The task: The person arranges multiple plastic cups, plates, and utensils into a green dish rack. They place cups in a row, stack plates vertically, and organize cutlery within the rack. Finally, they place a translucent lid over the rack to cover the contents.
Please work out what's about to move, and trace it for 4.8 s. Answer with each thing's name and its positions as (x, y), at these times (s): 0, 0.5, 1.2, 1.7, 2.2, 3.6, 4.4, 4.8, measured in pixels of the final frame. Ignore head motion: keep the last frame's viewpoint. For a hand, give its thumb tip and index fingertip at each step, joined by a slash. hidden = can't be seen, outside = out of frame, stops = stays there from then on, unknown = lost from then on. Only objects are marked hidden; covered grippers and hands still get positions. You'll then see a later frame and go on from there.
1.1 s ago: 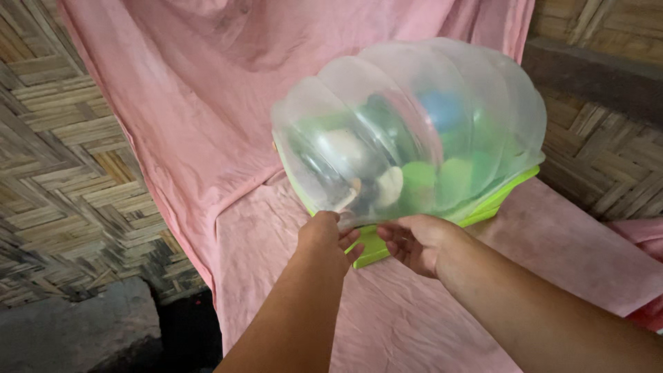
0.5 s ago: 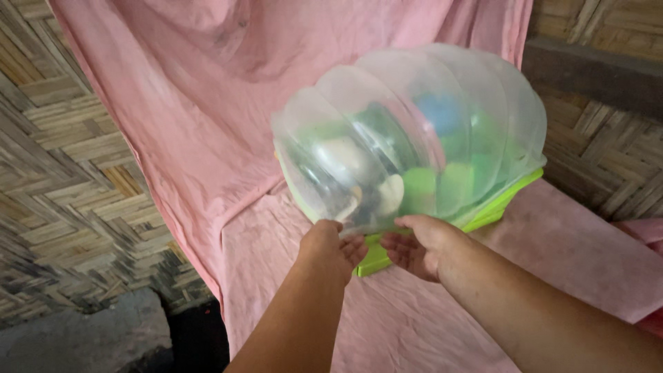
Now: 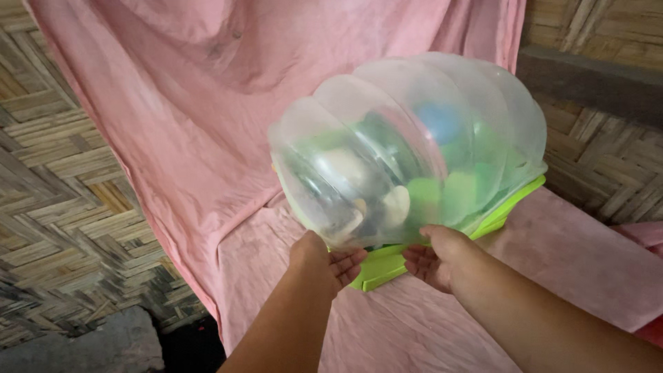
translucent ribbed dome lid: (406, 149) (406, 156) (405, 150) (413, 154) (415, 157) (414, 155) (418, 157) (432, 152)
left hand: (320, 236)/(344, 238) (332, 250)/(354, 255) (320, 232)/(345, 248) (313, 236)/(334, 253) (318, 248)/(333, 260) (404, 251)/(409, 253) (413, 263)/(415, 262) (457, 229)/(461, 239)
right hand: (423, 231)/(416, 241) (435, 241)/(428, 244) (440, 235)/(432, 242) (448, 234)/(438, 241) (450, 230)/(441, 234) (459, 240)/(454, 248) (466, 245)/(458, 257) (463, 236)/(465, 253)

